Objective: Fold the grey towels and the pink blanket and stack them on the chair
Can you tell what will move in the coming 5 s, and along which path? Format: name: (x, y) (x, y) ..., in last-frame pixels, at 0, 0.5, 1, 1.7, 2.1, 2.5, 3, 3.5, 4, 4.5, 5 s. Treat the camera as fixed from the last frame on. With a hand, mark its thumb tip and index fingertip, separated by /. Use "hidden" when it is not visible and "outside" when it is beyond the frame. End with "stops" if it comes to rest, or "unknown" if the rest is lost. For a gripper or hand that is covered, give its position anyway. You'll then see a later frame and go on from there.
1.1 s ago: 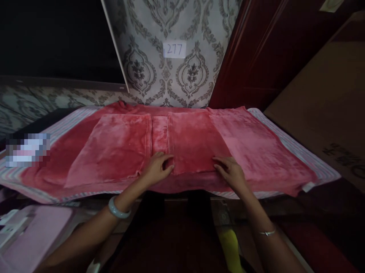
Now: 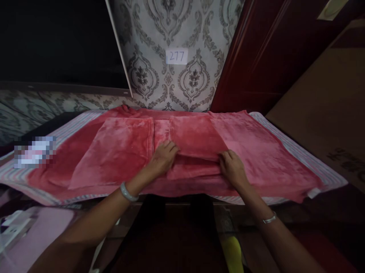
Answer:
left hand: (174, 152)/(179, 151) (173, 154)/(178, 153) (172, 182)/(178, 172) (172, 151)/(174, 152) (175, 163)/(177, 160) (170, 163)/(174, 164) (171, 167)/(175, 167) (171, 168)/(175, 168) (170, 167)/(176, 155) (168, 164)/(174, 158) (173, 164)/(177, 158)
right hand: (220, 158)/(216, 157) (192, 156)/(188, 150) (193, 140)/(191, 139) (204, 163)/(199, 160) (201, 160)/(198, 156) (202, 163)/(198, 163) (189, 136)/(191, 137) (183, 155)/(178, 155) (178, 161)/(175, 161) (221, 157)/(216, 155) (220, 163)/(214, 155)

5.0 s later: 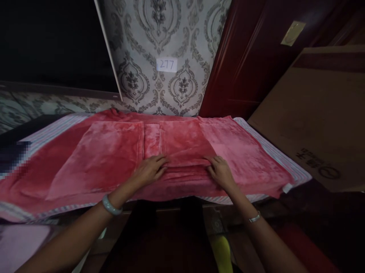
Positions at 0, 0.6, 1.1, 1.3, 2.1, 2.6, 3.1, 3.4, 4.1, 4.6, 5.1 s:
left hand: (164, 168)/(169, 161) (159, 172)/(166, 167) (157, 161)/(159, 159) (157, 136)/(157, 137) (161, 131)/(159, 127) (171, 135)/(166, 128) unknown
right hand: (209, 166)/(203, 158) (196, 170)/(192, 157) (177, 171)/(167, 163) (177, 173)/(167, 162) (174, 173)/(165, 163) (159, 173)/(156, 160) (163, 173)/(158, 162) (163, 172)/(158, 162) (166, 174)/(159, 161) (169, 176)/(157, 164) (168, 174)/(157, 164)

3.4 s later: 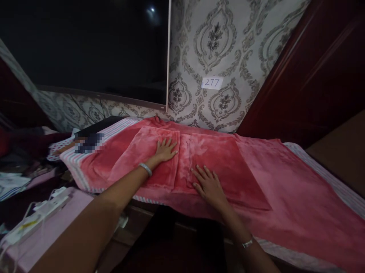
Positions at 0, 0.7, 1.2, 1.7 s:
left hand: (176, 149)/(175, 141) (177, 151)/(175, 142) (179, 143)/(179, 138) unknown
right hand: (194, 182)/(190, 170) (197, 184)/(191, 169) (200, 188)/(189, 172) (198, 185)/(189, 172)

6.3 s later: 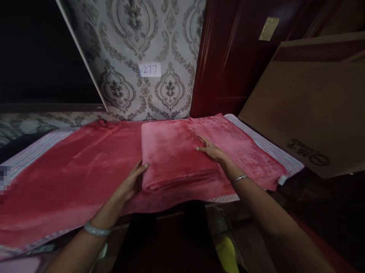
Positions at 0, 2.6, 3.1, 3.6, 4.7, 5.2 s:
pink fleece blanket: (176, 154) (119, 176) (123, 157) (149, 159) (148, 159) (151, 160)
right hand: (196, 147)/(196, 133) (173, 141)/(172, 143) (164, 139)/(164, 136) (191, 163)/(189, 160) (189, 179)/(189, 183) (169, 142)/(172, 131)

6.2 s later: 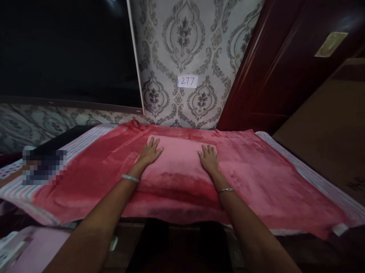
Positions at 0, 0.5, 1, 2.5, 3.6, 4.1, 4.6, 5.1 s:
left hand: (162, 148)/(156, 139) (153, 149)/(151, 149) (155, 150)/(150, 147) (202, 151)/(203, 144) (215, 154)/(214, 146) (172, 140)/(172, 136) (164, 149)/(166, 143) (177, 146)/(178, 138)
right hand: (200, 153)/(204, 147) (210, 158)/(209, 156) (214, 152)/(215, 146) (191, 186)/(187, 170) (205, 185)/(200, 171) (175, 182)/(168, 168) (146, 196)/(140, 178) (162, 195)/(154, 177)

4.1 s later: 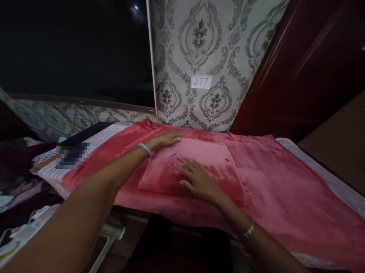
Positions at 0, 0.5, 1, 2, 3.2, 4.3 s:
left hand: (181, 139)/(181, 135) (173, 148)/(175, 142) (185, 146)/(187, 138) (208, 156)/(211, 147) (225, 158)/(227, 150) (174, 146)/(175, 138)
right hand: (180, 181)/(175, 167) (152, 191)/(148, 173) (167, 192)/(161, 174) (195, 198)/(191, 177) (210, 195)/(207, 176) (154, 194)/(151, 174)

